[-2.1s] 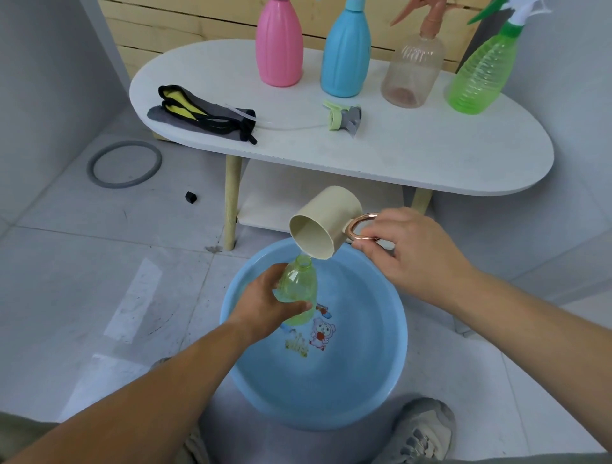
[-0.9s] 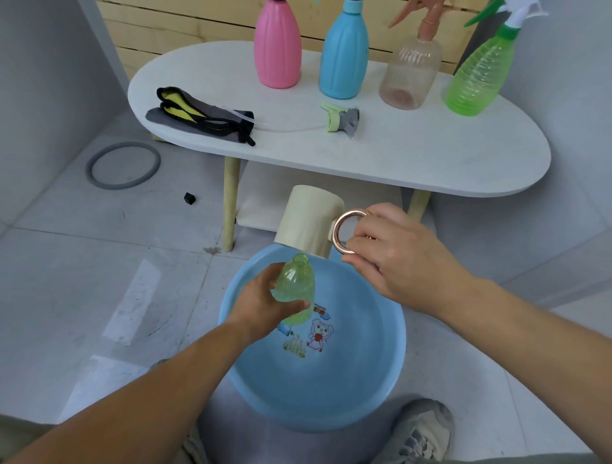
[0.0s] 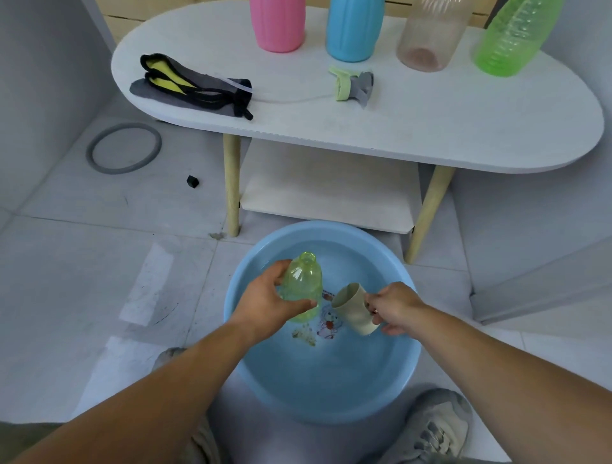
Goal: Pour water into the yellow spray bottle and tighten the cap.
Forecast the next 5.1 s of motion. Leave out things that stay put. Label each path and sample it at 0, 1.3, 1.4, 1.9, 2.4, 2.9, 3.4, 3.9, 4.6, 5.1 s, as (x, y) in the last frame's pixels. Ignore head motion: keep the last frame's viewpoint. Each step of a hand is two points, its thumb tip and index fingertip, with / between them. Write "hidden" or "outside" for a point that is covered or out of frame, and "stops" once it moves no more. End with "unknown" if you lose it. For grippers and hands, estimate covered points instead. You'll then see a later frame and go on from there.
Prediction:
translucent yellow spray bottle: (302, 287) (306, 282) (306, 283) (307, 284) (307, 283) (306, 283) (306, 281) (309, 266) (353, 161) (364, 140)
cream mug with copper ring handle: (355, 308) (345, 225) (341, 224) (338, 219) (335, 213) (329, 208) (328, 206) (362, 201) (503, 93) (506, 99)
left hand: (314, 303)/(298, 266) (318, 297)/(301, 257) (318, 297)/(301, 257) (319, 297)/(302, 258) (319, 296)/(299, 256) (318, 295)/(296, 254) (318, 295)/(298, 254) (323, 283)/(306, 241) (363, 191)/(354, 131) (376, 168)/(369, 106)
right hand: (367, 295)/(370, 311) (381, 226)/(385, 245) (378, 226)/(378, 241) (371, 233)/(374, 240) (372, 233)/(379, 242) (369, 234)/(376, 237) (371, 237)/(378, 237) (426, 188)/(416, 215) (583, 84)/(554, 105) (599, 72)/(567, 87)

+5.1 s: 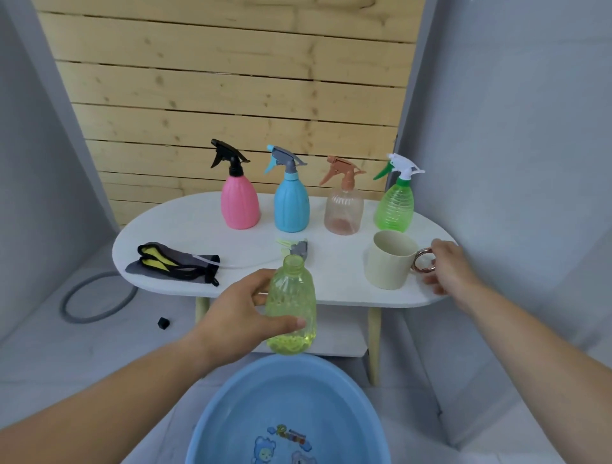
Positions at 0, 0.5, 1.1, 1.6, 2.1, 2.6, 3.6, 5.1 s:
translucent yellow spray bottle: (292, 306) (274, 288) (263, 266) (268, 249) (272, 243) (278, 241) (283, 239) (291, 239)
cream mug with copper ring handle: (390, 259) (359, 242) stops
grey and pale green spray head: (296, 250) (296, 250) (311, 181) (334, 78) (316, 39) (261, 112) (280, 174) (288, 174)
left hand: (301, 325)/(293, 284) (286, 302)/(274, 261) (276, 278)/(263, 244) (284, 255)/(267, 228) (288, 246)/(270, 222) (291, 245)/(274, 218) (298, 239)/(282, 214) (303, 243)/(282, 209)
right hand: (436, 243)/(426, 248) (309, 222)/(312, 233) (276, 237)/(289, 240) (321, 82)/(327, 56) (297, 46)/(297, 3) (250, 122)/(242, 94) (280, 184)/(274, 175) (283, 198)/(288, 193)

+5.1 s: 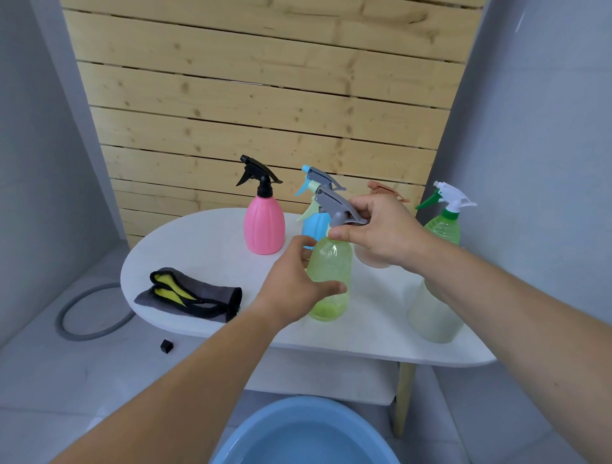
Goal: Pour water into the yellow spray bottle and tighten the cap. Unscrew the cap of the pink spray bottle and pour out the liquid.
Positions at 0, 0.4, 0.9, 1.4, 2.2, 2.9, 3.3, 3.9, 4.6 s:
translucent yellow spray bottle: (330, 278) (330, 279) (331, 280) (331, 280) (329, 280) (330, 279) (291, 237) (205, 214) (199, 214)
grey and pale green spray head: (333, 205) (333, 206) (333, 208) (331, 209) (332, 209) (334, 208) (295, 155) (194, 151) (186, 155)
left hand: (345, 285)/(319, 241) (350, 280)/(318, 237) (343, 285)/(325, 242) (344, 287)/(325, 241) (345, 287)/(327, 251) (336, 303)/(324, 264) (296, 261)/(292, 220) (206, 232)/(208, 201) (206, 228)/(190, 200)
right hand: (327, 233)/(333, 227) (326, 233)/(332, 227) (325, 235)/(335, 229) (321, 230)/(327, 221) (325, 237)/(329, 220) (349, 270)/(339, 261) (311, 230)/(302, 220) (209, 209)/(203, 191) (210, 208)/(208, 205)

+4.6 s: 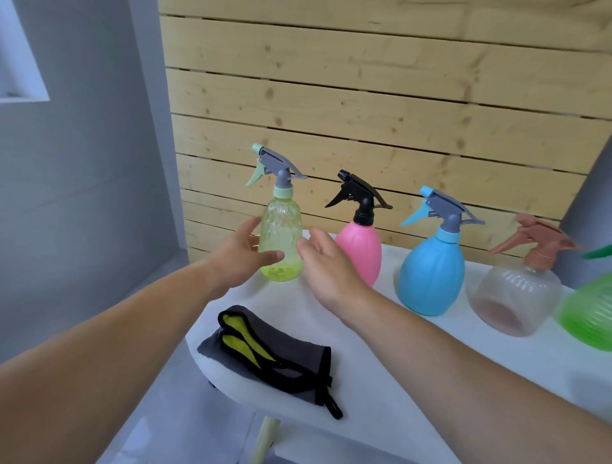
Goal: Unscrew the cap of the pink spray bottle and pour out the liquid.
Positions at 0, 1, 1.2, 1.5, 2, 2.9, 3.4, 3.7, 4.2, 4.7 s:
pink spray bottle: (360, 253) (381, 277) (498, 363) outside outside outside outside outside outside outside
black spray head: (359, 193) (406, 183) (543, 218) outside outside outside outside outside (512, 363) (482, 367)
left hand: (285, 257)/(267, 219) (411, 324)/(355, 252) (555, 451)/(448, 314) unknown
right hand: (302, 236)/(297, 231) (393, 220)/(400, 220) (541, 265)/(511, 260) outside outside outside outside outside (491, 375)/(517, 384) (474, 377)/(505, 388)

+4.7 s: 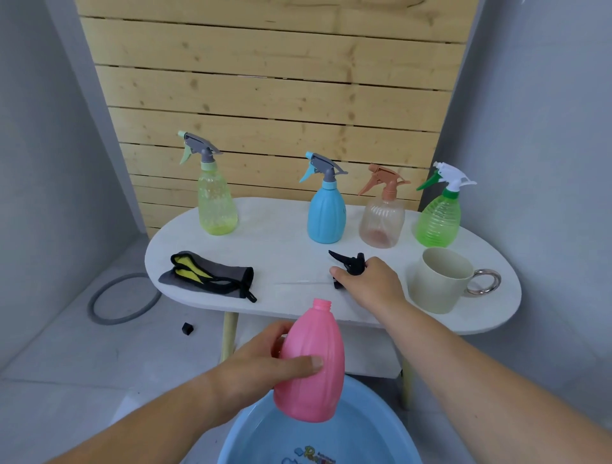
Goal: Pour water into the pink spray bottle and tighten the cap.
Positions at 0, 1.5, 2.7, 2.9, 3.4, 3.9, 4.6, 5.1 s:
cream mug with copper ring handle: (441, 280) (385, 367) (351, 459) (349, 459) (346, 455) (341, 390) (374, 301) (368, 306)
pink spray bottle: (310, 364) (315, 403) (299, 452) (299, 452) (297, 448) (274, 406) (309, 409) (316, 405)
left hand: (322, 365)/(309, 328) (325, 420)/(313, 368) outside/(294, 417) outside/(293, 416) (308, 463)/(292, 412) (279, 430)/(277, 366) (321, 440)/(315, 356) (328, 436)/(320, 354)
right hand: (334, 266)/(358, 273) (434, 358)/(438, 384) (365, 446)/outside (362, 446)/outside (358, 442)/outside (374, 387)/(376, 411) (444, 309)/(435, 334) (434, 322)/(428, 347)

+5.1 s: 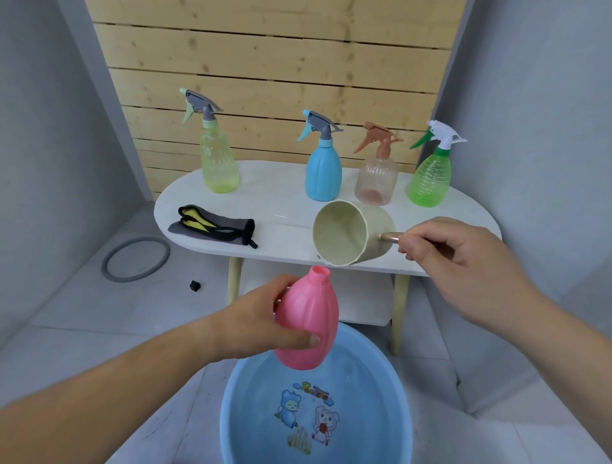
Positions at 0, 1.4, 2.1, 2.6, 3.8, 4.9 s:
cream mug with copper ring handle: (351, 232) (348, 222) (341, 216) (335, 257) (343, 388) (346, 287)
pink spray bottle: (307, 320) (303, 325) (302, 324) (291, 323) (303, 329) (279, 280)
left hand: (316, 341)/(312, 284) (312, 345)/(309, 289) (312, 346)/(308, 290) (301, 342)/(296, 290) (311, 351)/(304, 299) (290, 300)/(275, 248)
right hand: (403, 239)/(397, 258) (400, 241)/(389, 245) (391, 249)/(389, 249) (383, 261)/(377, 283) (354, 378)/(358, 394) (389, 282)/(390, 305)

